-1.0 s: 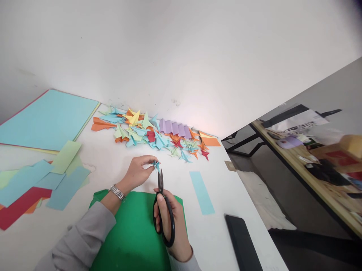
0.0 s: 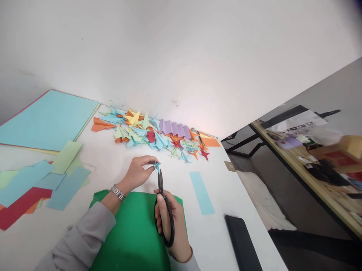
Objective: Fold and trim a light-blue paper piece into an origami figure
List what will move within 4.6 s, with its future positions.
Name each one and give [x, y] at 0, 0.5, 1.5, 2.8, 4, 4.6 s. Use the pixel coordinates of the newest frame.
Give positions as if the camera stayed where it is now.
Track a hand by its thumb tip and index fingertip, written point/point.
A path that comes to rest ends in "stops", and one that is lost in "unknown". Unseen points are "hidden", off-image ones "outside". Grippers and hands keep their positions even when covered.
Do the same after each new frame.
left hand: [155, 165]/[160, 164] [155, 165]/[160, 164] [155, 165]/[160, 164] [155, 164]/[159, 163] [159, 173]/[162, 168] [159, 173]/[162, 167]
right hand: [158, 193]/[153, 190] [158, 193]/[153, 191] [158, 193]/[152, 192] [158, 197]/[153, 195] [166, 199]/[150, 192] [166, 199]/[149, 191]

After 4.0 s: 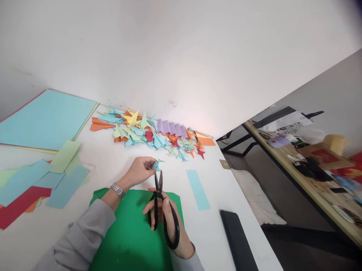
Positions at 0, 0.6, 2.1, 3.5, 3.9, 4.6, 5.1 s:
black scissors: [161, 204] [161, 204] [168, 210] stops
small light-blue origami figure: [157, 165] [157, 166] [160, 170] stops
right hand: [165, 195]/[148, 190] [164, 195]/[148, 189] [166, 200]/[152, 195] [165, 198]/[153, 198] [163, 199]/[153, 200] stops

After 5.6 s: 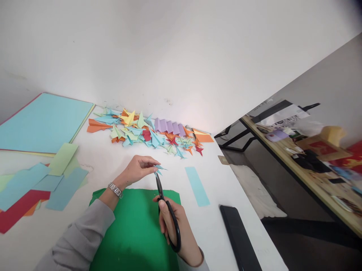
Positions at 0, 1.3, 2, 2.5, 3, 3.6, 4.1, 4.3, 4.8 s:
black scissors: [165, 209] [165, 209] [183, 205] [195, 193] stops
small light-blue origami figure: [158, 169] [159, 170] [154, 161] [150, 160] [150, 161] [148, 156] [146, 155] [144, 155] [142, 156]
left hand: [160, 170]/[160, 166] [160, 171]/[162, 167] [155, 159]/[156, 157] [151, 154]/[151, 152] [152, 153]/[146, 155] [154, 155]/[149, 153] [152, 155]/[145, 153] stops
right hand: [159, 197]/[151, 203] [160, 197]/[158, 212] [174, 194]/[180, 195] [193, 191]/[193, 189] [156, 163]/[156, 160] [151, 156]/[149, 159] [150, 157]/[148, 159] [150, 157]/[148, 159] [150, 156]/[149, 161]

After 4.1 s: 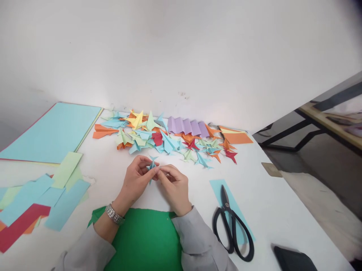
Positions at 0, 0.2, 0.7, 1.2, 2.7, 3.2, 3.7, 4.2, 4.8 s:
small light-blue origami figure: [152, 166] [150, 166] [147, 168] stops
left hand: [160, 167]/[151, 164] [158, 166]/[148, 162] [157, 167]/[148, 162] [156, 169]/[148, 161] [157, 172]/[151, 166] [156, 173]/[151, 167] [155, 172]/[151, 167] stops
right hand: [158, 169]/[155, 171] [157, 169]/[156, 171] [158, 168]/[157, 174] [157, 168]/[157, 174] [159, 172]/[156, 173] [160, 173]/[156, 175] [158, 177]/[151, 175] [159, 176]/[154, 174] [157, 172]/[155, 178]

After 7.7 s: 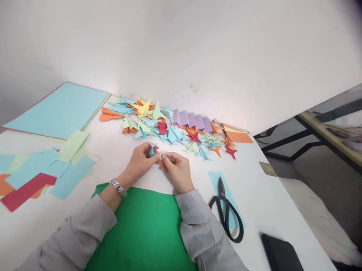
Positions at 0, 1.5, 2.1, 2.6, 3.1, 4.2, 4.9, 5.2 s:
left hand: [160, 157]/[158, 152] [162, 156]/[160, 152] [162, 153]/[158, 150] [165, 154]/[161, 150] [165, 155]/[162, 150] [162, 153]/[160, 154] [161, 155]/[159, 147] [162, 156]/[161, 145]

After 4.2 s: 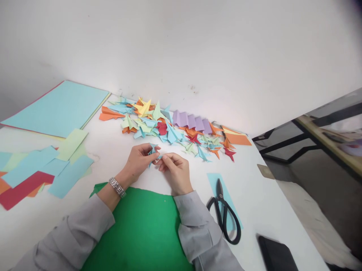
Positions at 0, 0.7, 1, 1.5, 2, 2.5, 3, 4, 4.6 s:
small light-blue origami figure: [155, 154] [153, 152] [155, 152] [159, 149] [164, 148] [165, 149] [166, 150] [161, 156] [164, 154]
left hand: [162, 153]/[159, 154] [161, 155]/[159, 147] [162, 157]/[160, 146] [161, 155]/[159, 145] [160, 157]/[157, 145] [161, 157]/[163, 156] [164, 160]/[163, 157] [163, 163]/[154, 160] [164, 164]/[153, 160]
right hand: [162, 155]/[160, 160] [158, 157]/[156, 164] [162, 155]/[161, 161] [161, 156]/[160, 160] [164, 153]/[163, 156] [163, 155]/[162, 156] [165, 156]/[163, 159] [159, 162]/[158, 165] [165, 156]/[165, 161]

